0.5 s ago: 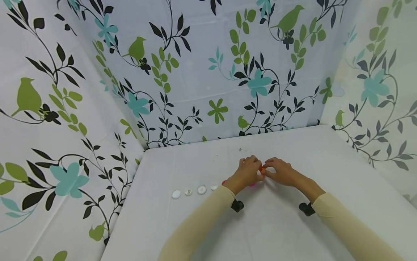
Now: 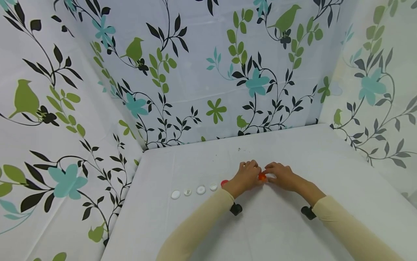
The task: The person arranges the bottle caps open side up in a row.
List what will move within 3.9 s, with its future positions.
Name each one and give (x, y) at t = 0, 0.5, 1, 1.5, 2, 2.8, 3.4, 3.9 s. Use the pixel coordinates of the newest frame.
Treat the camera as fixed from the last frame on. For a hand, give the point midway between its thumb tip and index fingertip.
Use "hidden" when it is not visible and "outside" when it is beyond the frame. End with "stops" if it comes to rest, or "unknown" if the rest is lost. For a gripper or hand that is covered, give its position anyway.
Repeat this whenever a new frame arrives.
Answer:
translucent white bottle cap: hidden hidden (275, 165) (278, 164) (278, 164) (276, 164) (280, 171) (281, 174)
left hand: (259, 177) (258, 178) (267, 166) (271, 164) (272, 165) (273, 167) (273, 172) (273, 174)
right hand: (260, 178) (260, 176) (273, 165) (274, 165) (273, 165) (274, 164) (274, 172) (275, 174)

